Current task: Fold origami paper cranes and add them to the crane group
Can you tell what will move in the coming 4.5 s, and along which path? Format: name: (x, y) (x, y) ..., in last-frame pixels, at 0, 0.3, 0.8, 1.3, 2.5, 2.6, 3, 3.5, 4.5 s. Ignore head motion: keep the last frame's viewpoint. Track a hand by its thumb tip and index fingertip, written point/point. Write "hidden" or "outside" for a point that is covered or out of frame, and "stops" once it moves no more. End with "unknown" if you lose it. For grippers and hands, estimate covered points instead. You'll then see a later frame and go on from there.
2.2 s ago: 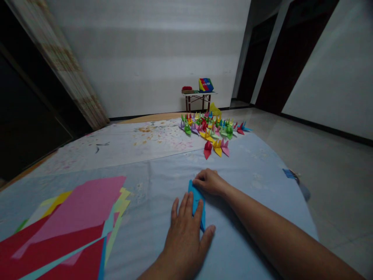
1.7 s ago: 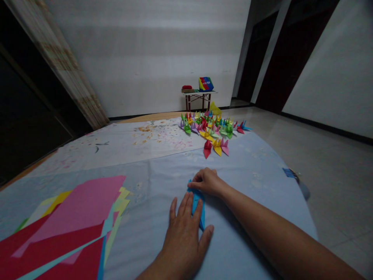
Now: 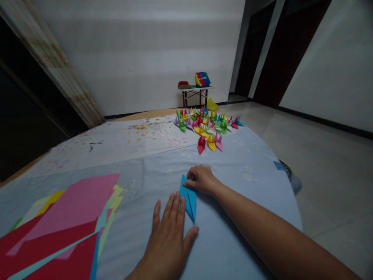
left hand: (196, 229)/(187, 201) (200, 233)/(191, 203) (201, 234)/(193, 222) (211, 249)/(202, 212) (212, 248)/(201, 212) (210, 243)/(201, 213) (205, 229)/(199, 210) (207, 231)/(199, 211) unknown
right hand: (184, 185)/(188, 178) (185, 185)/(188, 179) (184, 185)/(188, 179) (184, 185)/(188, 179) (179, 183)/(184, 162) (181, 174)/(187, 158) (180, 191)/(185, 164) (181, 180)/(186, 159) (190, 194)/(191, 173)

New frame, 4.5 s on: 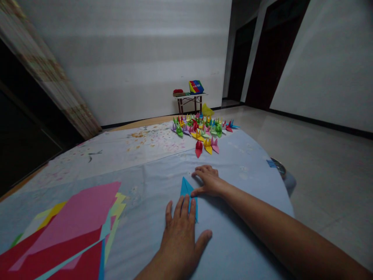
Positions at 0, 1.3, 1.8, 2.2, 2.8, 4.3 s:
blue folded origami paper: (188, 195) (189, 197) (189, 194) (189, 199) (180, 194) (182, 198)
right hand: (191, 196)/(191, 176) (183, 183)/(186, 168) (185, 178)/(188, 175) (188, 190)/(189, 185) (183, 179)/(185, 182) (191, 205)/(185, 204)

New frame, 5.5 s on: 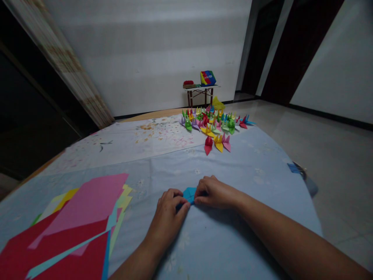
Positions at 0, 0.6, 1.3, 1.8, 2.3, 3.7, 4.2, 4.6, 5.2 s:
left hand: (189, 205)/(190, 206) (188, 204)/(187, 204) (186, 204)/(188, 203) (184, 205)/(188, 203) (193, 215)/(198, 207) (185, 207)/(186, 207) (183, 202)/(184, 207) (182, 201)/(181, 208) (182, 202)/(181, 200)
right hand: (197, 202)/(197, 203) (196, 201)/(197, 200) (197, 202)/(198, 198) (206, 193)/(201, 192) (197, 208)/(190, 199) (193, 199)/(193, 200) (191, 197)/(192, 197) stops

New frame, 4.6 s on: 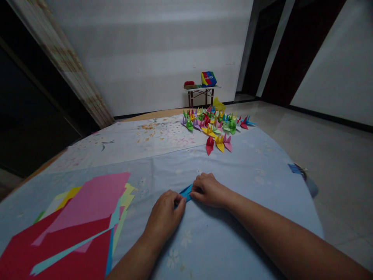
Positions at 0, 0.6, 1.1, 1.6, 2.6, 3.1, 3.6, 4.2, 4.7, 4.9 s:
blue folded origami paper: (186, 194) (186, 194) (185, 194) (189, 193) (186, 196) (185, 193) (185, 181) (184, 189) stops
left hand: (184, 200)/(183, 207) (185, 200)/(183, 199) (185, 212)/(192, 205) (183, 216)/(191, 211) (180, 207)/(187, 207) (171, 187)/(169, 178) (171, 184)/(166, 176) (186, 190)/(186, 183) (187, 191)/(187, 186) (186, 191)/(186, 186)
right hand: (192, 195)/(194, 195) (192, 196)/(193, 193) (190, 196)/(192, 194) (197, 192)/(200, 189) (187, 203)/(182, 190) (192, 196)/(186, 187) (190, 183)/(189, 174) (187, 188)/(189, 184) (189, 186)/(189, 181) (191, 188)/(190, 186)

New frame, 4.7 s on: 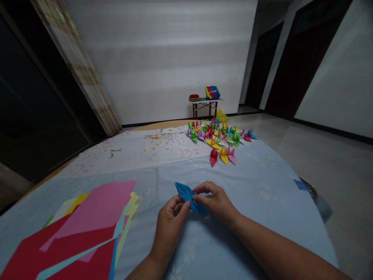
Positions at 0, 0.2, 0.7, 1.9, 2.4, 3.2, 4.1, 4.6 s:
blue folded origami paper: (191, 199) (190, 198) (188, 196) (188, 195) (188, 194) (186, 192) (192, 199) (191, 200)
right hand: (194, 197)/(194, 193) (196, 199)/(195, 198) (195, 199)/(195, 201) (193, 204)/(188, 203) (192, 205)/(189, 200) (194, 202)/(190, 198) (194, 196)/(194, 199) (193, 196)/(193, 198)

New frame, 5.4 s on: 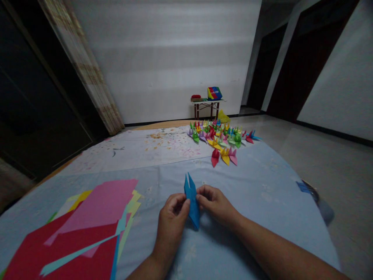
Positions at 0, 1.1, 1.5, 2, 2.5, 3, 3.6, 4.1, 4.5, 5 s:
blue folded origami paper: (192, 201) (196, 212) (196, 212) (197, 212) (196, 213) (196, 213) (195, 213) (195, 212) (198, 209) (198, 209)
left hand: (191, 200)/(191, 197) (193, 214)/(198, 206) (190, 221)/(200, 208) (193, 221)/(201, 208) (194, 220)/(201, 209) (195, 221)/(202, 210) (190, 223)/(201, 209) (193, 229)/(202, 209) (196, 228)/(202, 206) (199, 219)/(201, 207)
right hand: (194, 196)/(195, 198) (199, 206)/(201, 204) (200, 204)/(194, 199) (199, 210)/(192, 194) (199, 206)/(194, 190) (199, 205)/(190, 194) (198, 197)/(196, 187) (203, 227)/(194, 204) (209, 213)/(196, 204) (203, 224)/(194, 198)

